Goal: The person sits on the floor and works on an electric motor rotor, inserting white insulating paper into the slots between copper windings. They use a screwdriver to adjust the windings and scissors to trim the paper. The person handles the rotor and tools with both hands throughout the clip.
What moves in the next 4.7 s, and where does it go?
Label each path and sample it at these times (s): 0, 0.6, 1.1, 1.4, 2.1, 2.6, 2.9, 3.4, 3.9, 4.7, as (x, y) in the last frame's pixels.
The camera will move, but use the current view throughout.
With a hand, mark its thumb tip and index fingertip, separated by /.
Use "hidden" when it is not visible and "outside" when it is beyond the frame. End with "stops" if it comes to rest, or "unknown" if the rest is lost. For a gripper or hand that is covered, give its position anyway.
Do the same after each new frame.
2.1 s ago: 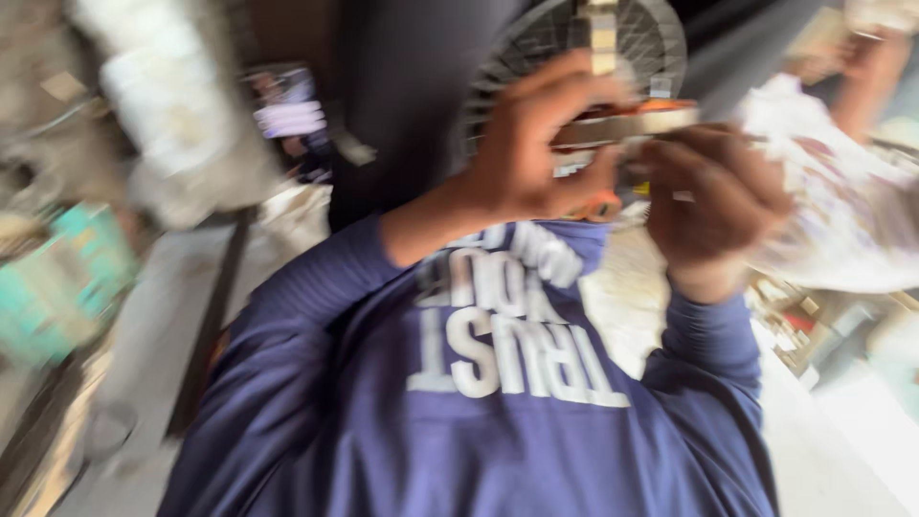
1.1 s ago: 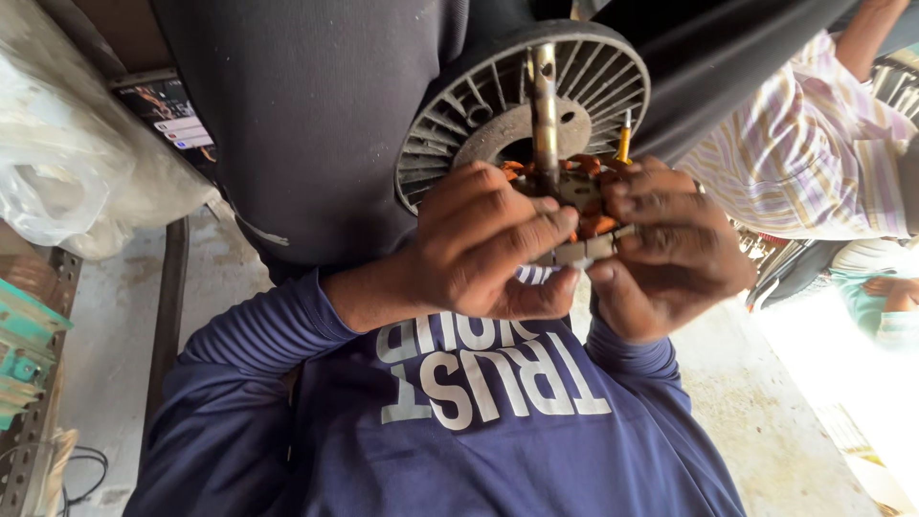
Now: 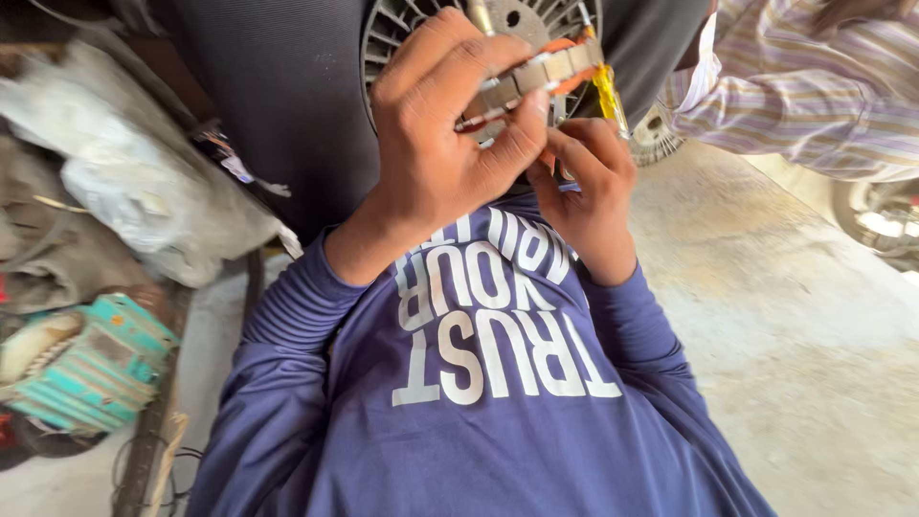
copper-wound motor rotor: (520, 86) (537, 99) stops
orange-handled scissors: (564, 184) (564, 184) (564, 152) (582, 156) (548, 228) (550, 226) (549, 226) (551, 218) (554, 225) (590, 182)
small white insulating paper piece: hidden (559, 158) (488, 189) (488, 193) (545, 196) (550, 194) (547, 191) (544, 191) (550, 201) hidden
left hand: (540, 94)/(523, 52) (549, 176)/(526, 149) (495, 191)/(487, 191) (490, 191)/(489, 183) (538, 206)/(538, 196) (541, 204)/(541, 192) (539, 200)/(539, 190) (536, 194)/(546, 171) (549, 197)/(544, 133) (462, 161)/(453, 135)
right hand: (532, 164)/(541, 139) (571, 156)/(570, 161) (558, 183)/(585, 139) (574, 186)/(600, 141) (528, 274)/(543, 216) (531, 275)/(539, 222) (532, 267)/(542, 226) (540, 258)/(558, 216) (542, 267)/(554, 220) (571, 219)/(584, 187)

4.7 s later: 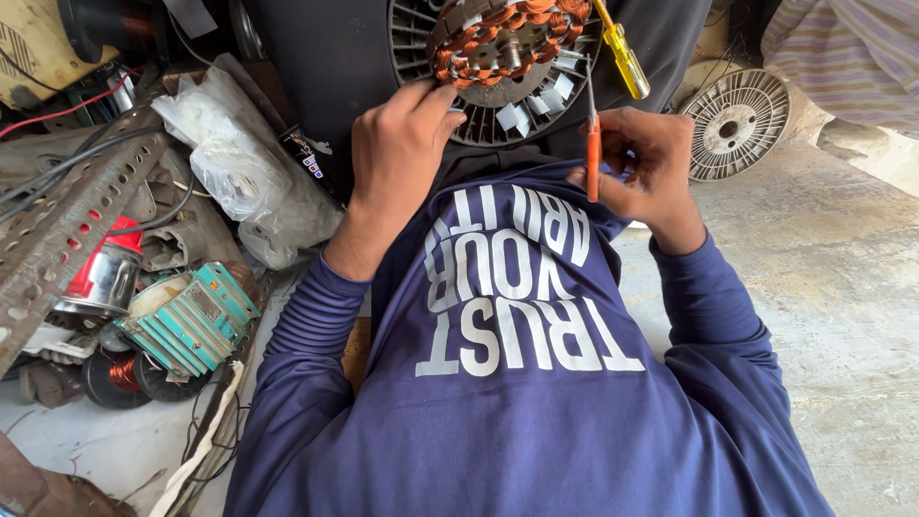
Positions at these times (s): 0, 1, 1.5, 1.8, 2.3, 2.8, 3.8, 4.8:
orange-handled scissors: (593, 132) (553, 150) (539, 158) (542, 161) (544, 154) (534, 158) (594, 112) (547, 158)
small white insulating paper piece: hidden (508, 126) (514, 120) (517, 123) (514, 129) (517, 109) (471, 104) hidden
left hand: (465, 118)/(454, 91) (505, 126)/(503, 127) (508, 121)/(507, 121) (511, 123)/(508, 127) (512, 129)/(504, 122) (506, 116)/(508, 109) (477, 121)/(470, 101) (520, 116)/(482, 88)
right hand: (573, 169)/(588, 138) (552, 189)/(555, 146) (530, 199)/(533, 155) (536, 202)/(536, 162) (537, 191)/(542, 159) (517, 196)/(529, 153) (563, 146)/(580, 110) (535, 200)/(543, 158)

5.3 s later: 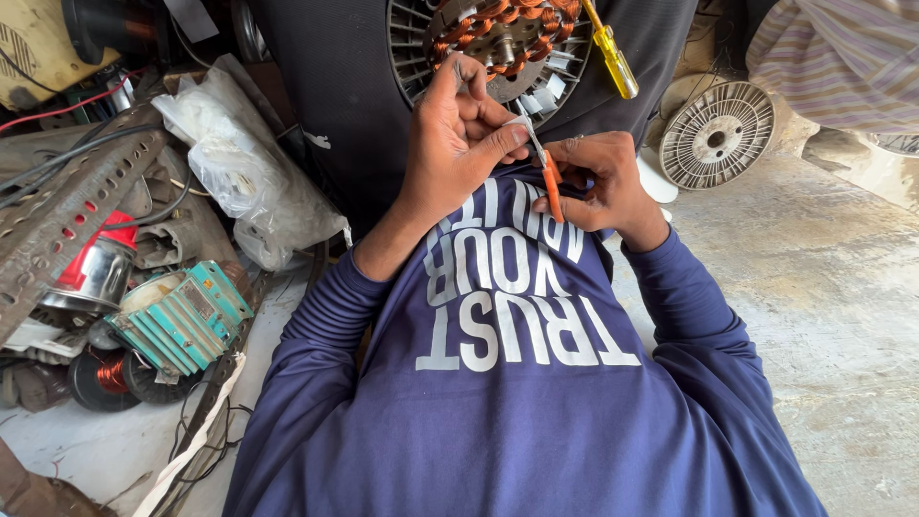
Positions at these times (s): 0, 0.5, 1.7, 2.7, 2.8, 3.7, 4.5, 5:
orange-handled scissors: (546, 159) (546, 162) (527, 156) (567, 136) (589, 117) (566, 126) (536, 158) (548, 151)
small white insulating paper piece: (518, 125) (516, 123) (510, 110) (472, 113) (466, 111) hidden hidden hidden
left hand: (519, 122)/(480, 99) (518, 120)/(484, 100) (502, 112)/(505, 106) (475, 122)/(471, 111) (460, 118)/(451, 104) (509, 113)/(506, 108) (512, 115)/(510, 113) (505, 117)/(513, 96)
right hand: (534, 204)/(540, 157) (535, 202)/(548, 167) (513, 193)/(527, 150) (534, 164)/(549, 136) (553, 144)/(565, 118) (539, 156)/(557, 122) (519, 195)/(532, 162) (530, 187)/(541, 154)

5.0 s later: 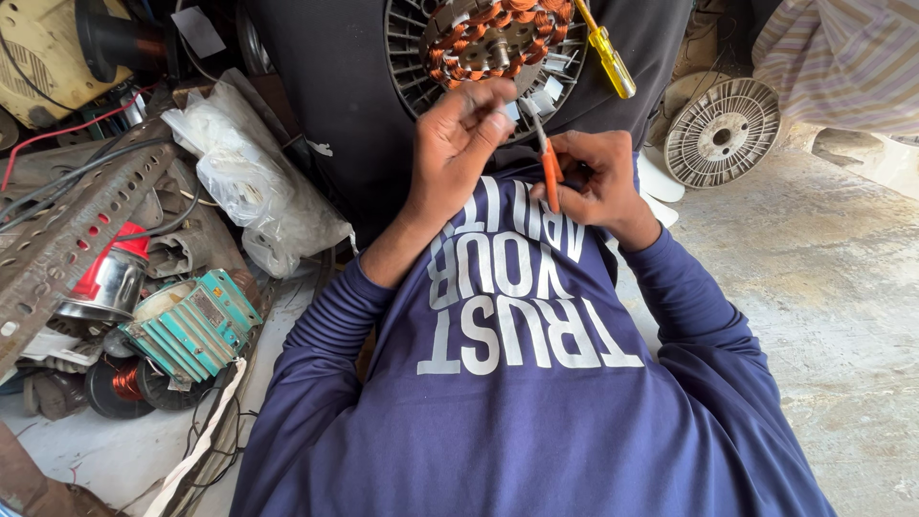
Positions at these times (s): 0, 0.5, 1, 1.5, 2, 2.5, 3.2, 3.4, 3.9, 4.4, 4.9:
orange-handled scissors: (547, 151) (530, 155) (531, 154) (564, 127) (567, 113) (566, 117) (531, 150) stops
small white insulating paper piece: (510, 111) (513, 110) (511, 109) (474, 116) hidden hidden hidden hidden hidden hidden hidden
left hand: (502, 118)/(509, 98) (509, 119)/(509, 114) (507, 115)/(505, 110) (479, 118)/(477, 105) (517, 124)/(507, 101) (508, 120)/(512, 107) (509, 102)/(512, 107) (507, 102)/(511, 104) (512, 105)/(517, 105) stops
right hand: (529, 188)/(540, 155) (512, 195)/(525, 159) (516, 195)/(527, 162) (533, 156)/(549, 131) (535, 143)/(554, 119) (532, 147)/(553, 121) (513, 185)/(523, 146) stops

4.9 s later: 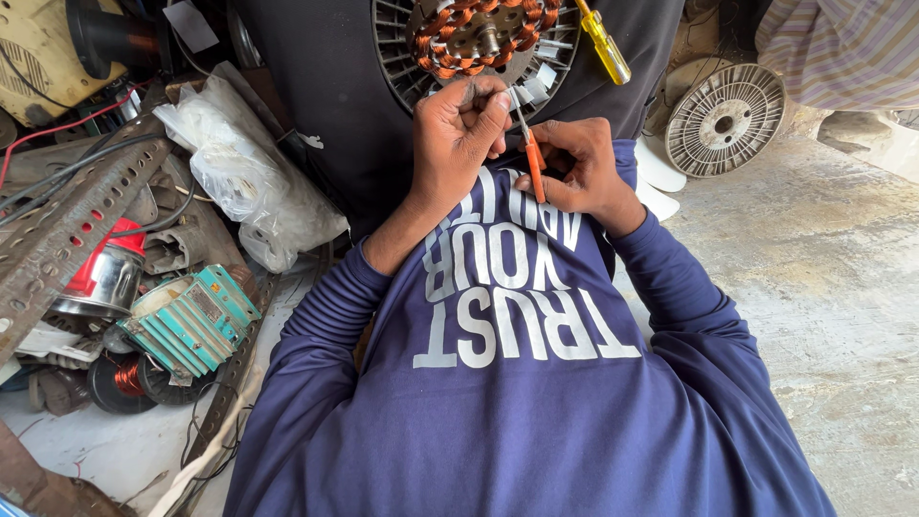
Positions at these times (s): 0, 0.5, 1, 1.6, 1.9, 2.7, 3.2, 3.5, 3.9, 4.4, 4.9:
orange-handled scissors: (530, 144) (531, 135) (527, 141) (518, 142) (518, 139) (518, 136) (586, 101) (579, 96) (571, 101) (523, 142) (516, 138)
small white insulating paper piece: (513, 98) (508, 99) (502, 93) (501, 93) (503, 92) (499, 93) (462, 109) hidden hidden hidden hidden
small white insulating paper piece: hidden hidden hidden hidden hidden hidden hidden hidden (529, 85) (508, 103) (502, 94)
left hand: (505, 98)/(512, 98) (499, 97)/(507, 98) (498, 103)/(496, 99) (493, 97)/(491, 95) (494, 95)/(490, 92) (492, 95)/(490, 95) (469, 112)/(459, 89) (517, 98)/(523, 87) (514, 101)/(515, 87) (498, 102)/(500, 93) (494, 96)/(495, 89)
right hand: (506, 180)/(517, 143) (509, 166)/(523, 136) (509, 173)/(523, 136) (501, 179)/(515, 136) (496, 175)/(508, 135) (497, 168)/(509, 138) (552, 128)/(567, 95) (547, 127)/(562, 96) (536, 133)/(557, 98) (501, 182)/(511, 136) (490, 176)/(500, 133)

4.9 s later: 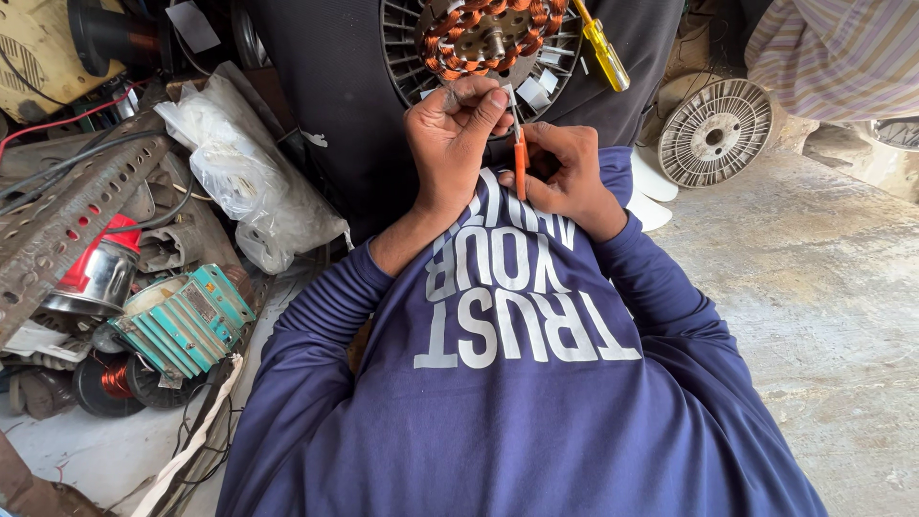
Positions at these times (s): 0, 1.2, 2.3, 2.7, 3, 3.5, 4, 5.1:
orange-handled scissors: (520, 139) (532, 146) (528, 144) (573, 99) (570, 106) (549, 139) (530, 153) (527, 152)
small white insulating paper piece: (507, 95) (506, 99) (508, 107) (435, 97) hidden hidden hidden hidden
left hand: (499, 97)/(501, 90) (499, 97)/(504, 76) (503, 102)/(491, 106) (433, 86)/(430, 74) (518, 113)/(516, 84) (510, 114)/(506, 107) (508, 118)/(510, 110) (503, 119)/(502, 108)
right hand: (493, 176)/(503, 134) (510, 182)/(523, 142) (506, 172)/(521, 144) (542, 135)/(559, 107) (536, 138)/(557, 112) (527, 172)/(540, 124) (509, 190)/(517, 144) (513, 188)/(519, 152)

